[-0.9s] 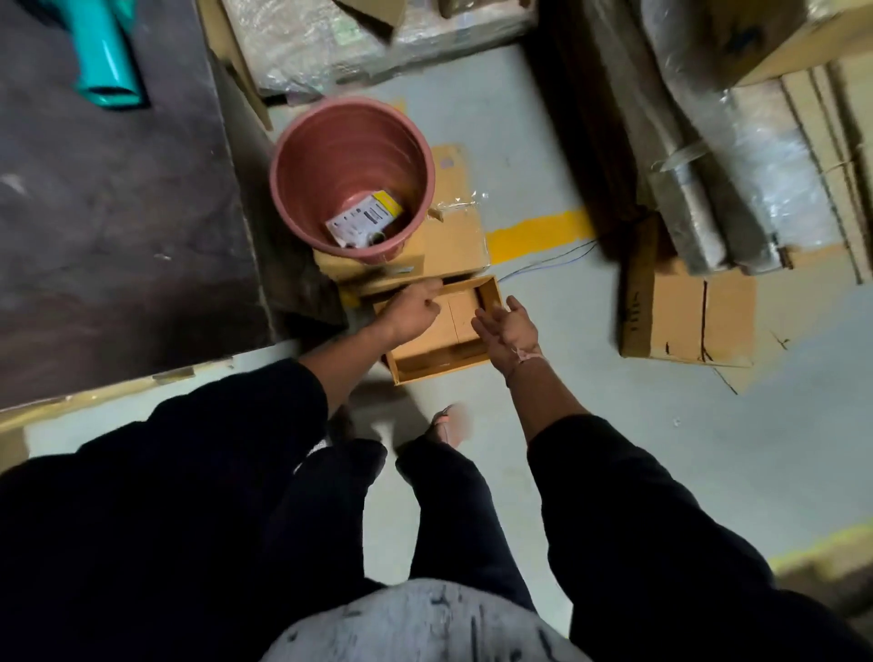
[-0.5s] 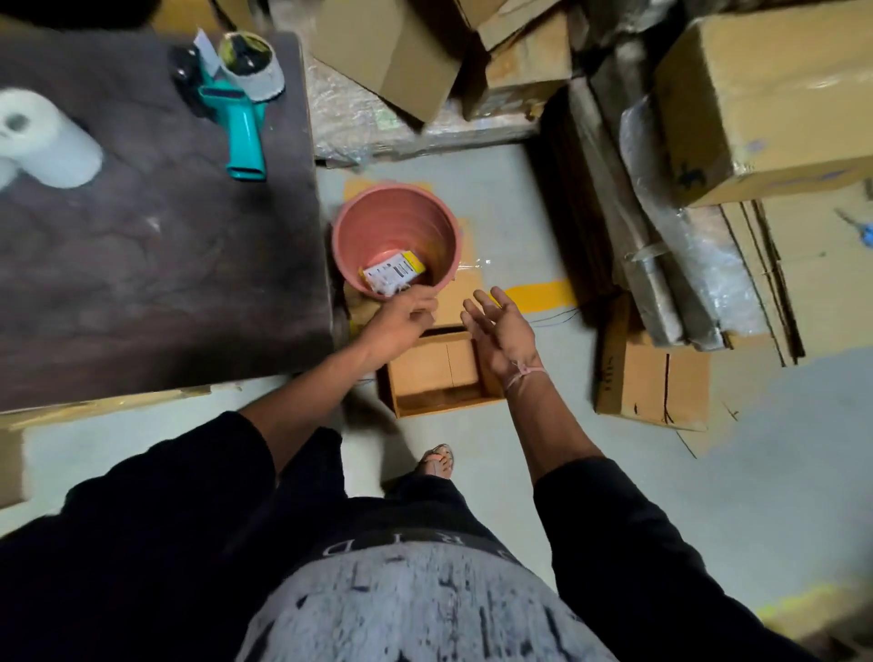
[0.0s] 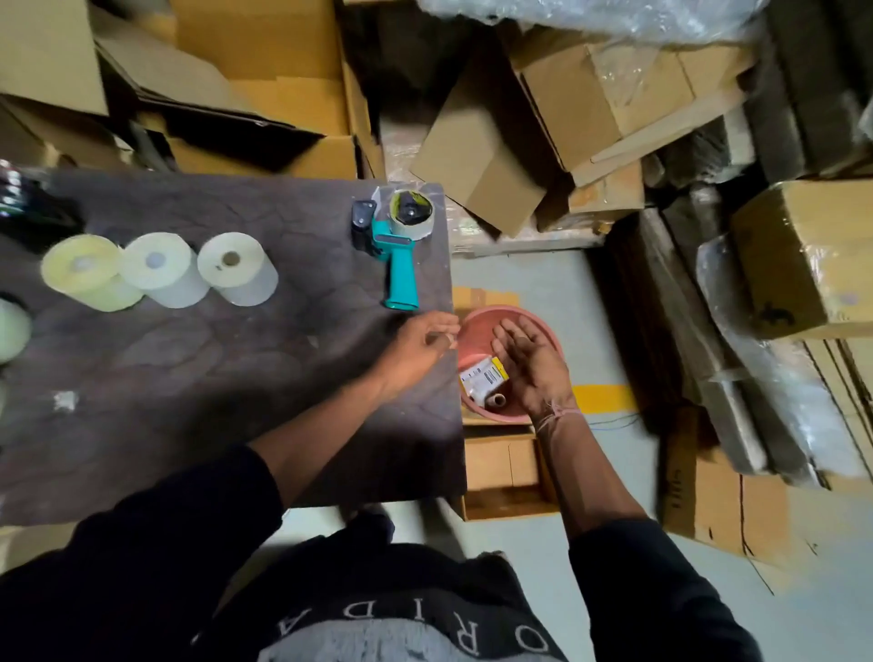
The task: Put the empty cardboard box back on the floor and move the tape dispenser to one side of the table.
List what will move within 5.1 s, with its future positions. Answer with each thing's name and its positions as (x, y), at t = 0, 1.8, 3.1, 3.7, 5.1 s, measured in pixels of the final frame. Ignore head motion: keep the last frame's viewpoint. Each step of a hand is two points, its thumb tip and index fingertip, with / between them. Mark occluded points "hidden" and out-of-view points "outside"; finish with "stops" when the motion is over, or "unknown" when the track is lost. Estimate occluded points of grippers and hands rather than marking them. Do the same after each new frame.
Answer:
teal tape dispenser: (394, 248) (394, 248) (394, 248) (397, 245) (316, 256)
used tape roll with yellow core: (412, 213) (408, 194) (493, 357) hidden hidden
left hand: (447, 341)/(457, 325) (417, 260)/(368, 195) (416, 305)/(399, 258) (360, 254)/(372, 200) (144, 296)/(131, 251)
right hand: (510, 340)/(514, 323) (394, 218)/(406, 178) (511, 334)/(507, 335) (396, 265)/(408, 249) (142, 296)/(161, 255)

